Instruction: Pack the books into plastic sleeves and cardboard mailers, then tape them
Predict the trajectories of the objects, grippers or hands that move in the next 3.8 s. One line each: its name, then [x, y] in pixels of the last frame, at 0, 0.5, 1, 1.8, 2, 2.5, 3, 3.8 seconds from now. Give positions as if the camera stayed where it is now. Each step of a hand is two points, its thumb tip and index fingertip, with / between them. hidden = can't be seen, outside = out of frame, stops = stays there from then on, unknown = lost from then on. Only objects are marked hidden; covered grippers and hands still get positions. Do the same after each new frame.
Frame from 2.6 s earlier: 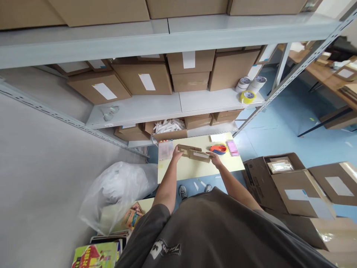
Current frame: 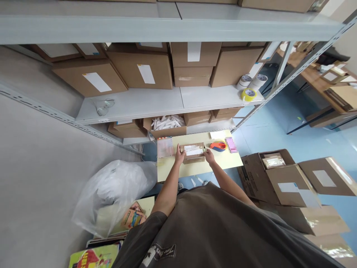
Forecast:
orange and blue tape dispenser: [218, 147] [218, 147] [218, 147] [218, 144] [217, 145] [215, 143] [199, 152] [200, 151]

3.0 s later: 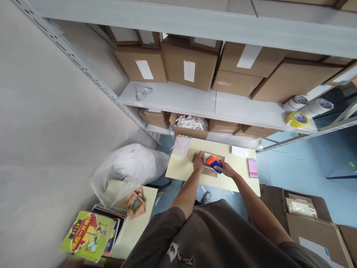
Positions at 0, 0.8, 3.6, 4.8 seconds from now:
orange and blue tape dispenser: [214, 163] [217, 164] [218, 160] [232, 163]
right hand: [214, 166]/[215, 164] [215, 166]/[215, 163] [215, 165]/[220, 162] [228, 163]/[229, 163]

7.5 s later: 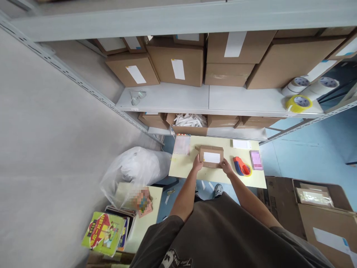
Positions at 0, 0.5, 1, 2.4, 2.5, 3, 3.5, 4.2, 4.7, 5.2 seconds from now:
clear plastic pack of markers: [182, 144] [182, 144] [182, 144] [182, 144] [182, 144] [182, 144] [182, 144] [178, 144] [177, 139] [199, 140]
left hand: [205, 161]/[200, 154] [204, 160]/[199, 153] [192, 158]/[191, 150] [204, 165]/[204, 159] [204, 165]/[205, 155] [205, 163]/[206, 154] [205, 163]/[205, 151] [174, 150]/[174, 149] [171, 146]/[171, 145] [192, 147]/[192, 141]

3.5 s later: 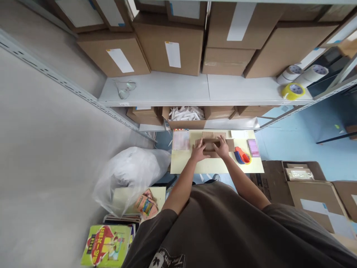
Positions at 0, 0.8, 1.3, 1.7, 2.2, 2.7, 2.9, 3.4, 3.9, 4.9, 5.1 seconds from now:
clear plastic pack of markers: [181, 139] [177, 140] [176, 135] [203, 135] [222, 136] [221, 137] [216, 140] [214, 144] [213, 144] [217, 149] [218, 150]
left hand: [208, 157]/[207, 145] [172, 147]/[173, 146] [171, 144]/[171, 143] [195, 142]/[194, 136] [219, 150]/[216, 141] [214, 149]/[216, 144] [204, 150]/[203, 142] [205, 152]/[203, 146] [206, 152]/[203, 146] [204, 154]/[205, 149] [204, 154]/[204, 151]
right hand: [213, 145]/[216, 137] [180, 146]/[181, 140] unknown

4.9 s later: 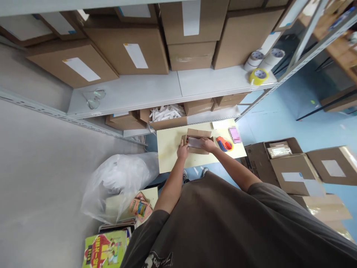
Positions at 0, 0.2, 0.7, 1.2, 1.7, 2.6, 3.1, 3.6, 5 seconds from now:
orange and blue tape dispenser: [224, 144] [224, 144] [224, 144] [224, 144] [224, 144] [224, 144] [225, 140] [221, 143] [206, 142]
left hand: [188, 149]/[189, 144] [188, 149]/[188, 146] [187, 151]/[186, 146] [186, 155]/[190, 146] [188, 148]/[185, 142] [189, 144]/[187, 140] [186, 139]/[179, 135] [191, 140]/[185, 135] [198, 139]/[197, 139]

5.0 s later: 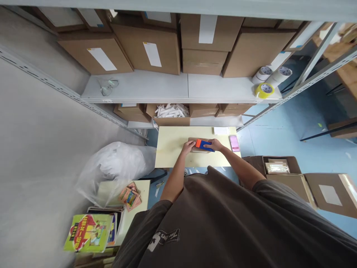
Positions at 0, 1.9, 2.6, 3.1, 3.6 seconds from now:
small cardboard box with white labels: [198, 146] [198, 145] [206, 146] [201, 144] hidden
orange and blue tape dispenser: [204, 145] [207, 143] [235, 148] [225, 146] [195, 142]
left hand: [196, 141]/[196, 141] [189, 140]/[185, 140] [198, 142]/[195, 141] [194, 141]/[194, 143] unknown
right hand: [203, 146]/[209, 147] [203, 144]/[210, 144] [231, 148]/[237, 148] [221, 146]/[228, 148] [189, 145]/[197, 141]

